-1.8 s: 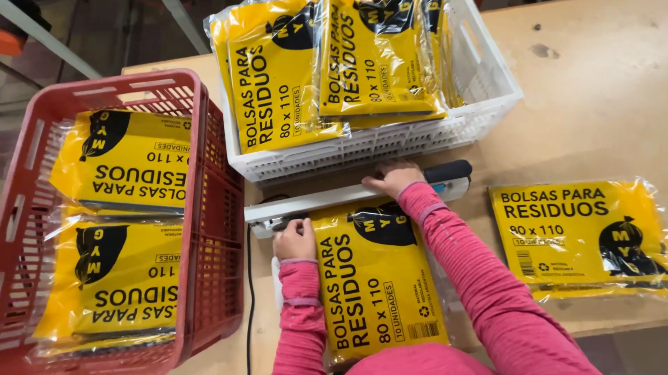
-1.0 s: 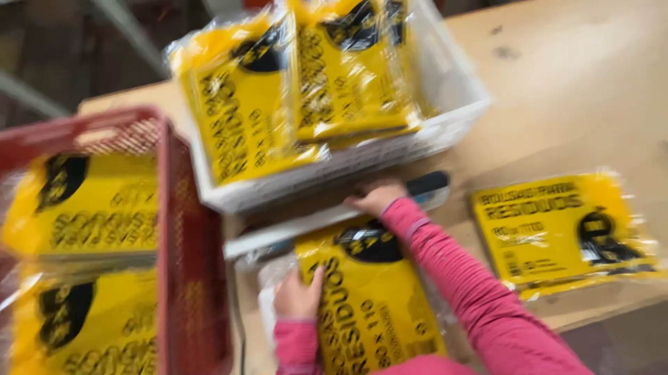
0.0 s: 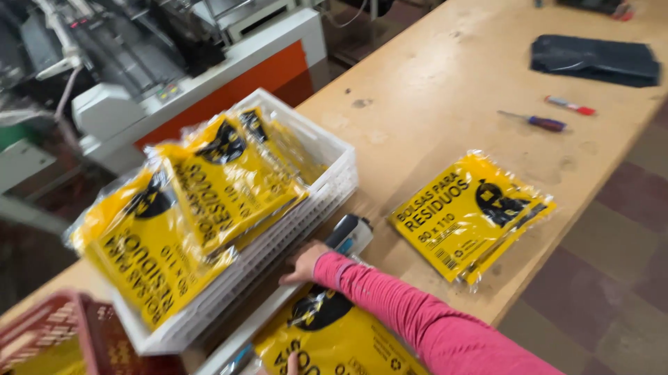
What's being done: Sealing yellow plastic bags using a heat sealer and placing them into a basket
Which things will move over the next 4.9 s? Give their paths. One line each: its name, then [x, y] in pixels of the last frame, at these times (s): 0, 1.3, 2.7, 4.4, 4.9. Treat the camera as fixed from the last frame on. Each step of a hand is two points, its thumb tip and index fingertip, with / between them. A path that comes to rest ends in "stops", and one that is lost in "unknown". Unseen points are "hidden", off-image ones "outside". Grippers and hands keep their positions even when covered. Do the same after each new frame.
yellow pack of waste bags: [334, 344] [430, 236] [469, 221] hidden [478, 217]
white heat sealer with lever arm: [284, 295] [266, 293] stops
left hand: [293, 357]/[270, 351] [376, 288]/[360, 273] [438, 238]/[417, 240] outside outside
right hand: [280, 283]/[292, 269] [463, 224]/[478, 227] [458, 221]/[473, 189] [424, 273]/[421, 267] [369, 357]/[366, 355]

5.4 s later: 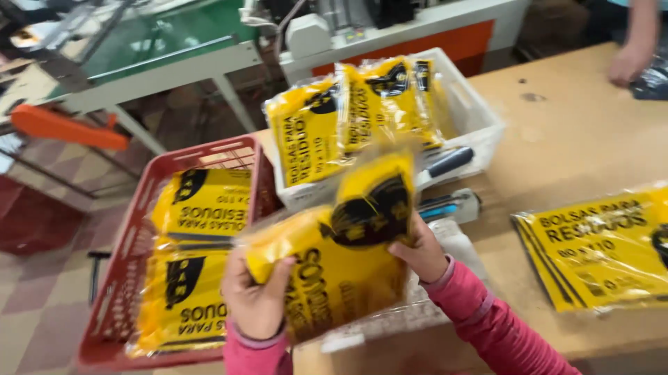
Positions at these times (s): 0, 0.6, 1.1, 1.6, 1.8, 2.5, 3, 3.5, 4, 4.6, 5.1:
yellow pack of waste bags: [334, 250] [409, 302] [408, 297] [410, 296] [408, 292] [408, 294] [405, 291] [405, 291] [404, 293] [409, 296] [410, 292]
white heat sealer with lever arm: [423, 179] [423, 179] [423, 179] [423, 179] [423, 179] [383, 213] [383, 213] [384, 213] [384, 216] [388, 215] [388, 197]
left hand: [295, 254]/[269, 242] [347, 248]/[342, 250] [341, 253]/[337, 253] [342, 250]/[337, 256] [342, 249]/[337, 255] [340, 249]/[337, 253] [355, 261]/[350, 270] [357, 262]/[350, 271] [364, 264]/[348, 270] [369, 271]/[351, 272] [366, 280]/[359, 279]
right hand: [390, 249]/[395, 212] [423, 240]/[432, 237] [429, 223]/[434, 221] [428, 219]/[427, 214] [431, 213]/[434, 210] [384, 198]/[402, 204] [379, 201]/[395, 198] [380, 202]/[395, 200] [380, 206]/[396, 204] [387, 190]/[398, 194] [406, 215]/[398, 202]

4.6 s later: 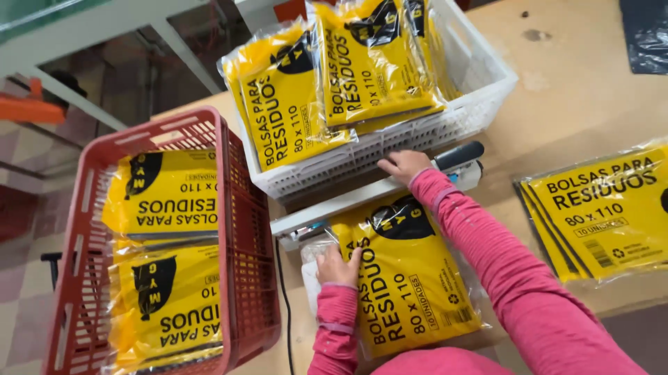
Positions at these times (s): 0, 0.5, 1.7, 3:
yellow pack of waste bags: [405, 273] [414, 284] outside [636, 215]
stack of yellow bag packs: [597, 221] [597, 221] hidden [615, 228]
left hand: [361, 251]/[342, 252] [361, 266]/[353, 265] [522, 194]/[507, 188] [547, 225]/[501, 225]
right hand: [376, 161]/[388, 164] [404, 202]/[393, 183] outside [646, 212]/outside

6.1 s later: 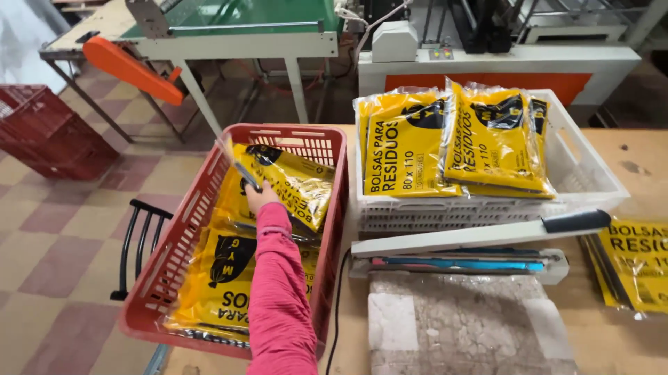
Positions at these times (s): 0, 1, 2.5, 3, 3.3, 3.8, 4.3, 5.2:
yellow pack of waste bags: [282, 182] [469, 355] [466, 346] stops
white heat sealer with lever arm: [480, 234] [480, 234] [480, 234] [480, 234] [474, 246] [455, 257] [456, 254] [461, 253]
left hand: [270, 179]/[259, 181] [418, 302]/[414, 300] [396, 276]/[391, 277] [393, 277]/[387, 279] [391, 277]/[385, 279] [396, 282]/[387, 281] [417, 298]/[396, 300] [417, 297]/[397, 298]
right hand: [491, 369]/[491, 368] [512, 327]/[520, 309] [504, 262]/[504, 260] [511, 254]/[511, 250] [466, 232]/[476, 230] [454, 246]/[465, 246] stops

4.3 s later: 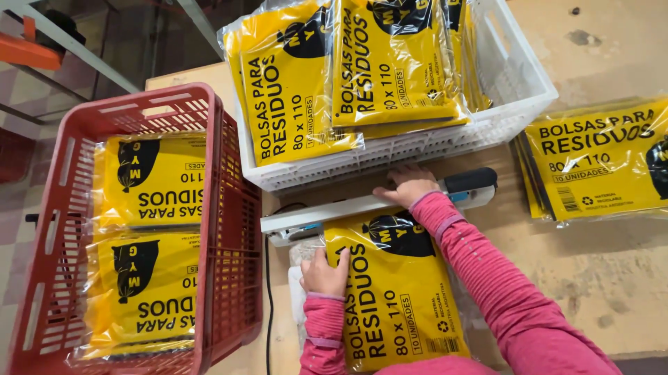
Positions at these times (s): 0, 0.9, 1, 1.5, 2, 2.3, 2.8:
yellow pack of waste bags: [395, 290] [394, 291] [395, 292] [396, 295] [410, 291] [414, 284] [626, 282]
white heat sealer with lever arm: [378, 203] [378, 204] [378, 203] [379, 210] [394, 213] stops
left hand: [348, 253]/[330, 258] [347, 253]/[328, 258] [347, 253]/[328, 258] [354, 252]/[330, 255] [357, 258]/[347, 260] [374, 288]/[359, 286] [306, 319]/[298, 317]
right hand: [376, 192]/[392, 182] [375, 195]/[392, 187] [374, 194]/[391, 186] [373, 189]/[388, 182] [420, 218]/[428, 195] [448, 278]/[449, 256] outside/[652, 292]

